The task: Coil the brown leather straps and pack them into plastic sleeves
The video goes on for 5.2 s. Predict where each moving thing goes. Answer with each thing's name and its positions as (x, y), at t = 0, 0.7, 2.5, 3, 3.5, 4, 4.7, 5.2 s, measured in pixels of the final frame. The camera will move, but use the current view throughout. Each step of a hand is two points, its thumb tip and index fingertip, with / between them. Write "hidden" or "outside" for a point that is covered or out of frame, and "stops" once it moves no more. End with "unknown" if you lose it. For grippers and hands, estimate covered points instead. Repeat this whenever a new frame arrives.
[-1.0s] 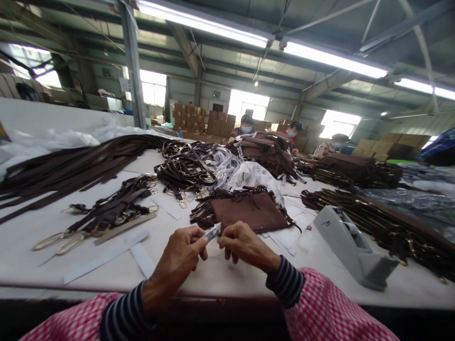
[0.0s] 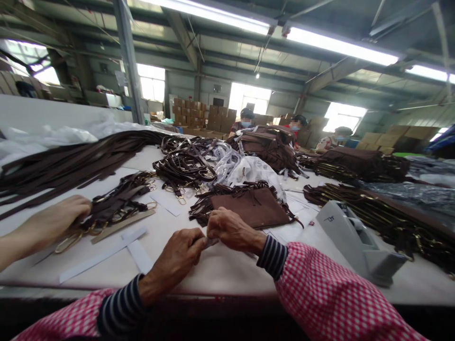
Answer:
brown leather pouch: (247, 207) (256, 210) (295, 74) hidden hidden hidden hidden hidden
short plastic-wrapped strap: (208, 242) (195, 238) (253, 69) hidden hidden hidden hidden hidden
left hand: (209, 237)/(200, 256) (214, 223)/(205, 232) (262, 38)/(256, 39) (255, 261)/(254, 267) (256, 210)/(254, 208) (258, 212)/(258, 207) (283, 218)/(284, 210) (291, 225)/(291, 211)
right hand: (212, 233)/(211, 238) (217, 236)/(208, 229) (338, 87)/(338, 85) (264, 280)/(263, 283) (303, 311)/(300, 327) (318, 243)/(317, 228) (317, 232)/(317, 222) (327, 243)/(313, 223)

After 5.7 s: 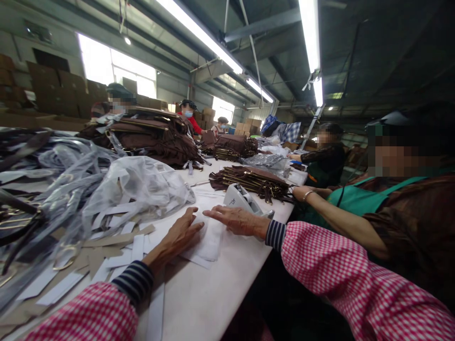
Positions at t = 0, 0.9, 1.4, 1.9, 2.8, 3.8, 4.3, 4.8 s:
bunch of white tissue sheets: (209, 237) (209, 237) (209, 237) (209, 237) (205, 232) (204, 193) (218, 192) (259, 191)
pink thread snips: hidden hidden hidden hidden hidden hidden (197, 215) (205, 210)
left hand: (203, 223)/(199, 209) (201, 221)/(198, 217) (197, 221)/(198, 218) (197, 226)/(194, 209) (197, 223)/(194, 213) (200, 220)/(200, 222) (200, 219)/(199, 219) (201, 219)/(200, 218)
right hand: (229, 223)/(204, 212) (247, 236)/(244, 238) (224, 225)/(223, 228) (222, 221)/(199, 214) (215, 219)/(210, 217) (205, 192)/(206, 192) (217, 191)/(217, 189) unknown

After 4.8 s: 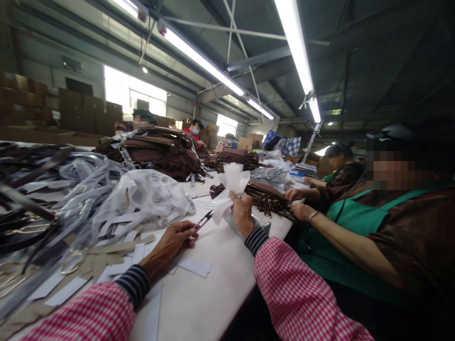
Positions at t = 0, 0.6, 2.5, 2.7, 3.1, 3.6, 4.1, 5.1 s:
bunch of white tissue sheets: (250, 203) (292, 202) hidden (287, 196) hidden hidden hidden hidden
pink thread snips: (203, 221) (199, 223) (197, 224) (198, 223) (197, 222) (200, 227) (203, 231) (203, 231)
left hand: (199, 229)/(198, 229) (199, 228)/(194, 231) (193, 229)/(190, 231) (194, 229)/(192, 231) (198, 225)/(193, 232) (212, 220)/(210, 227) (153, 215)/(153, 221) (88, 281)/(92, 264)

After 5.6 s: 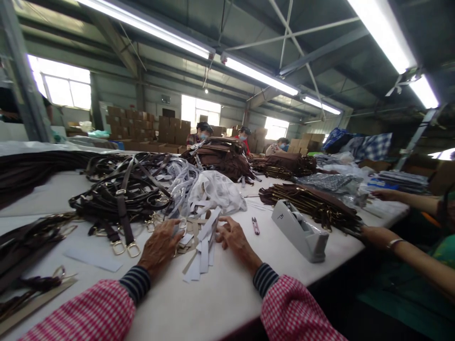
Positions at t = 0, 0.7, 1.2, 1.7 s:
left hand: (182, 230)/(181, 223) (182, 235)/(184, 233) (181, 246)/(179, 244) (142, 205)/(145, 197)
right hand: (220, 228)/(218, 222) (220, 236)/(219, 236) (230, 223)/(229, 226) (225, 225)/(224, 231)

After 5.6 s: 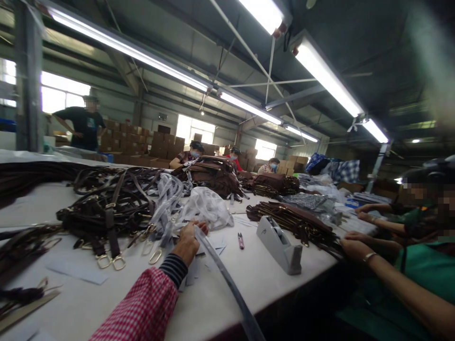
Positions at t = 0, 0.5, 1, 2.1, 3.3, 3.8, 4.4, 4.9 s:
long brown strap in plastic sleeve: (224, 275) (288, 288) (312, 315) (343, 318) (321, 223) (324, 226) (300, 255) (319, 285)
left hand: (198, 214)/(202, 217) (300, 259)/(301, 263) (310, 261)/(297, 270) (331, 302)/(328, 314) unknown

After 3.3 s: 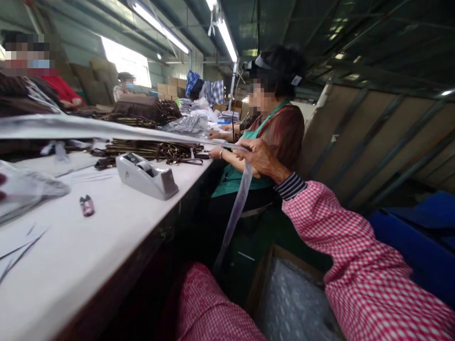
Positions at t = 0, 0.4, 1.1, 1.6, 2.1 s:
long brown strap in plastic sleeve: (171, 137) (180, 141) (174, 178) (138, 212) (152, 177)
right hand: (232, 152)/(234, 157) (248, 159)/(249, 164) (263, 195)/(263, 199) (163, 212)/(166, 183) (168, 156)/(157, 152)

